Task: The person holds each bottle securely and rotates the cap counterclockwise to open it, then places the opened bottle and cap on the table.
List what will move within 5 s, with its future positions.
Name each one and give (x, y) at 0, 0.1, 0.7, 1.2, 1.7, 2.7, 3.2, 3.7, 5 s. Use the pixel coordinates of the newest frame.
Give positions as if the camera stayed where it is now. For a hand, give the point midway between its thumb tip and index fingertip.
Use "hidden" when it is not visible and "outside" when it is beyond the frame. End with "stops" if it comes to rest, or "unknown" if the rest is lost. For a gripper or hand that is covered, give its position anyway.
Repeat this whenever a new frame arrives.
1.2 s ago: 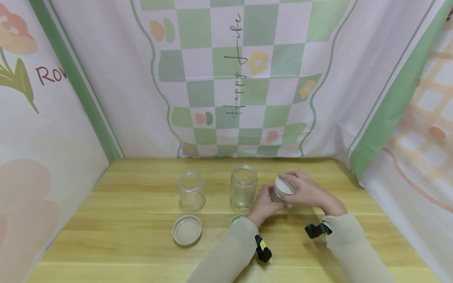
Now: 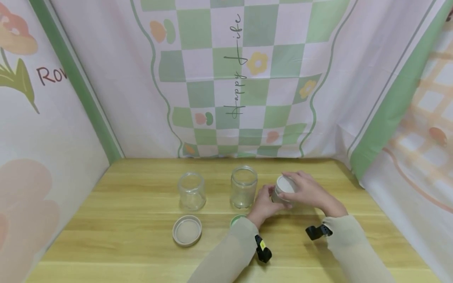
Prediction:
beige jar lid: (287, 186) (287, 185) (292, 185) (296, 191) (301, 203) (298, 228) (299, 233) stops
right hand: (290, 184) (291, 184) (294, 184) (299, 192) (305, 202) (309, 226) (307, 233) (308, 234) (304, 212)

